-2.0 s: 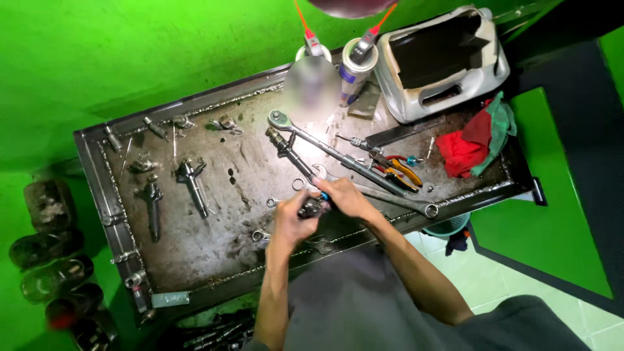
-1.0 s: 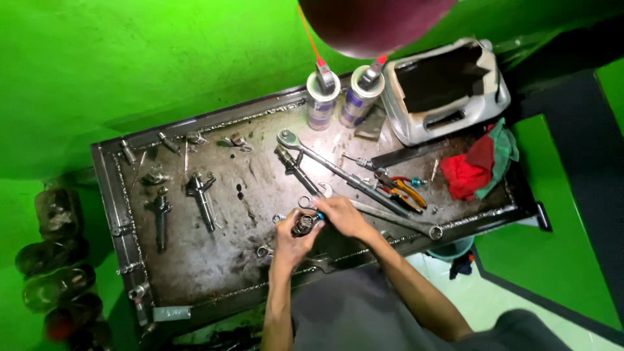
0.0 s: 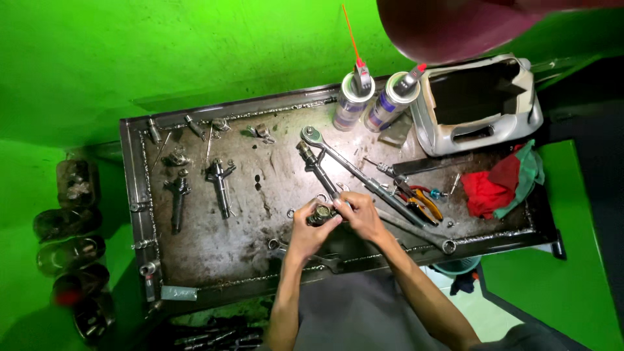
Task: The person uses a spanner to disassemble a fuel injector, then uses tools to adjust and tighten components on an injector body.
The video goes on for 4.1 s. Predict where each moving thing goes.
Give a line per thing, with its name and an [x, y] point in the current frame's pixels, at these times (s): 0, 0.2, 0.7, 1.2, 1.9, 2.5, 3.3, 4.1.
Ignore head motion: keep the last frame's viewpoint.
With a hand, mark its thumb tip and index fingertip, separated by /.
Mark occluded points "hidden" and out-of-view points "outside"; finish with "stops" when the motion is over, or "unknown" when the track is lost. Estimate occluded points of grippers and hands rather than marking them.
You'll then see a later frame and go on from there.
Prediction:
fuel injector with blue cap: [321, 214] [324, 214] [325, 211] [325, 207] [369, 201] [413, 194] [398, 195] [382, 206]
metal T-handle tool with thin tip: [391, 173] [391, 173] [391, 173] [391, 173] [391, 173] [398, 173] [399, 172] [409, 174]
left hand: [342, 216]/[334, 210] [343, 217]/[339, 210] [345, 212]/[339, 210] [342, 211]/[336, 193] [390, 199]/[379, 206] [429, 185]/[426, 185] [414, 188]/[407, 188] [397, 200]/[391, 203]
right hand: [333, 201]/[345, 213] [335, 204]/[344, 211] [337, 202]/[348, 209] [351, 184]/[349, 194] [399, 184]/[400, 175] [414, 189]/[412, 182] [410, 185]/[407, 168] [414, 184]/[407, 173]

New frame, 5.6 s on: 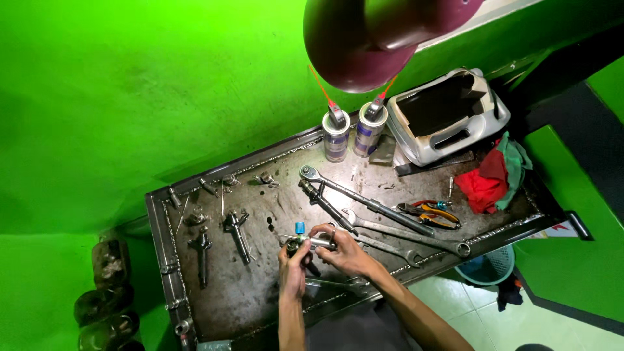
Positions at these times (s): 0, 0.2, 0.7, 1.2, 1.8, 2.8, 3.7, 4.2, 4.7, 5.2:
fuel injector with blue cap: [296, 248] [299, 251] [271, 253] [262, 264] [275, 263] [283, 259] [282, 257] [289, 259] [292, 267] [283, 266]
metal T-handle tool with thin tip: [319, 243] [323, 241] [342, 212] [326, 226] [329, 242] [337, 239] [334, 237] [340, 241] [340, 253] [337, 243]
left hand: [308, 242]/[299, 239] [311, 244]/[308, 250] [290, 249]/[287, 237] [281, 260]/[281, 254] [293, 264]/[295, 257] [305, 251]/[299, 261] [301, 252]/[298, 257] [311, 260]/[309, 255] [316, 257]/[312, 269] [304, 249]/[294, 265]
right hand: [316, 249]/[310, 238] [321, 234]/[317, 231] [330, 214]/[335, 211] [318, 231]/[321, 229] [329, 249]/[332, 245] [344, 252]/[338, 253] [353, 260]/[329, 252] [353, 247]/[336, 242] [342, 248]/[333, 255] [338, 245]/[343, 246]

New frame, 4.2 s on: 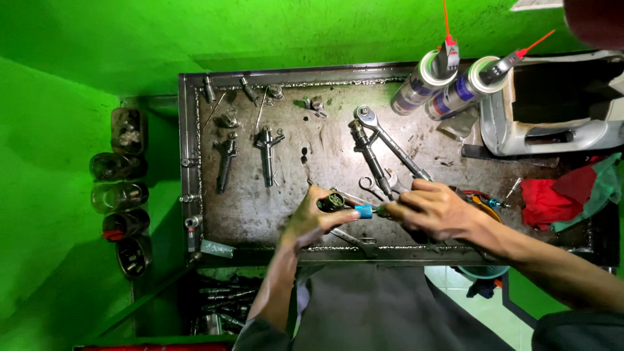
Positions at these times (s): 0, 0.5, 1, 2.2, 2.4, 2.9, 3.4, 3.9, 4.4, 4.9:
fuel injector with blue cap: [331, 207] [329, 214] [325, 213] [319, 206] [329, 218] [317, 199] [318, 202] [328, 211] [333, 222] [330, 217]
metal T-handle tool with thin tip: [396, 211] [390, 222] [391, 211] [386, 204] [392, 206] [385, 196] [386, 199] [396, 210] [400, 222] [389, 205]
left hand: [356, 217]/[353, 211] [359, 215]/[349, 223] [354, 204]/[337, 217] [351, 199]/[339, 212] [355, 216]/[355, 207] [340, 201]/[340, 202] [345, 196]/[343, 203] [354, 213]/[350, 211] [363, 214]/[352, 221] [355, 216]/[351, 213]
right hand: [409, 223]/[387, 209] [395, 219]/[379, 220] [391, 214]/[394, 215] [397, 216]/[380, 196] [390, 179]/[386, 187] [398, 202]/[382, 188] [397, 210]/[383, 195] [398, 213]/[388, 191] [414, 228]/[404, 228] [379, 181]/[377, 191]

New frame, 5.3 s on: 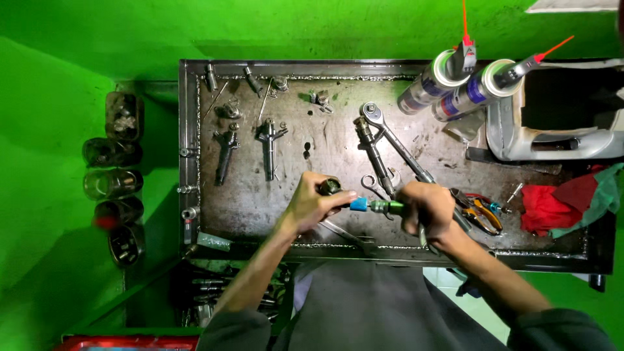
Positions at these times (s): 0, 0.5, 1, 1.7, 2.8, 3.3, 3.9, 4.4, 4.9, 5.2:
fuel injector with blue cap: [329, 193] [334, 188] [339, 206] [336, 193] [337, 199] [326, 196] [335, 195] [337, 183] [328, 193] [338, 196]
metal T-handle tool with thin tip: [395, 208] [398, 196] [402, 213] [402, 214] [400, 216] [392, 209] [393, 201] [395, 191] [382, 206] [391, 195]
left hand: [353, 198]/[339, 205] [361, 197]/[355, 195] [363, 209]/[354, 211] [362, 203]/[346, 207] [363, 204]/[353, 207] [355, 192]/[342, 201] [356, 207]/[349, 197] [363, 188]/[355, 188] [351, 195]/[340, 199] [358, 200]/[352, 193]
right hand: [397, 219]/[397, 204] [405, 169]/[399, 172] [415, 191]/[406, 195] [410, 213]/[407, 212] [413, 200]/[405, 203] [401, 228]/[389, 200] [401, 182]/[398, 192] [400, 173]/[401, 181] [387, 204]/[387, 209] [391, 172]/[392, 187]

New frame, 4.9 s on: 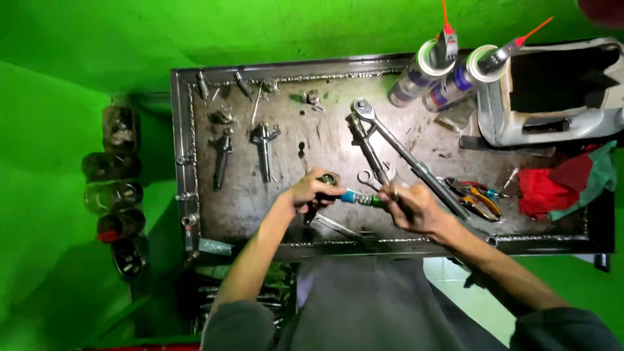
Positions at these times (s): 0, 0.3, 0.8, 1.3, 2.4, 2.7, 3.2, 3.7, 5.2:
fuel injector with blue cap: [323, 192] [333, 194] [337, 189] [337, 191] [339, 197] [327, 197] [329, 204] [326, 199] [332, 186]
metal T-handle tool with thin tip: [376, 201] [385, 190] [385, 186] [387, 187] [391, 196] [379, 198] [384, 204] [379, 198] [382, 186]
left hand: [345, 192]/[334, 197] [352, 196]/[346, 191] [354, 191]/[347, 187] [353, 194]/[348, 190] [360, 201]/[351, 197] [349, 192]/[340, 196] [354, 198]/[347, 203] [351, 191]/[341, 198] [352, 189]/[344, 187]
right hand: [381, 199]/[381, 203] [383, 168]/[385, 182] [382, 169]/[381, 181] [384, 170]/[384, 182] [389, 178]/[391, 192] [384, 188]/[392, 201] [385, 193]/[389, 203] [382, 188]/[385, 194] [387, 168]/[386, 180]

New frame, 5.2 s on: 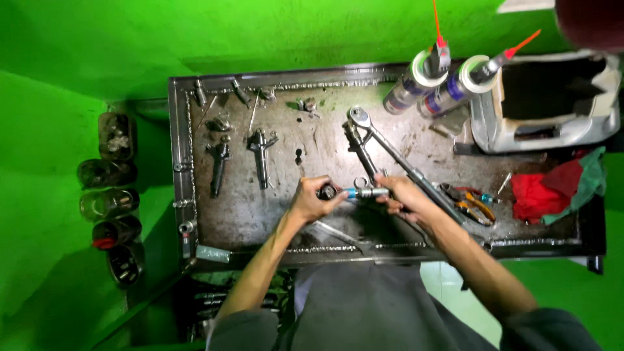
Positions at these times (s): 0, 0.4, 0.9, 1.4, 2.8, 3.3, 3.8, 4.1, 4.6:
fuel injector with blue cap: [327, 192] [325, 194] [323, 191] [314, 198] [316, 197] [316, 196] [321, 189] [324, 192] [327, 196]
right hand: [380, 174]/[380, 186] [374, 176]/[374, 189] [376, 177]/[381, 194] [373, 189]/[367, 189] [368, 187]/[383, 200] [375, 183]/[375, 185] [376, 173]/[377, 189] [377, 177]/[378, 194] [375, 187]/[376, 196]

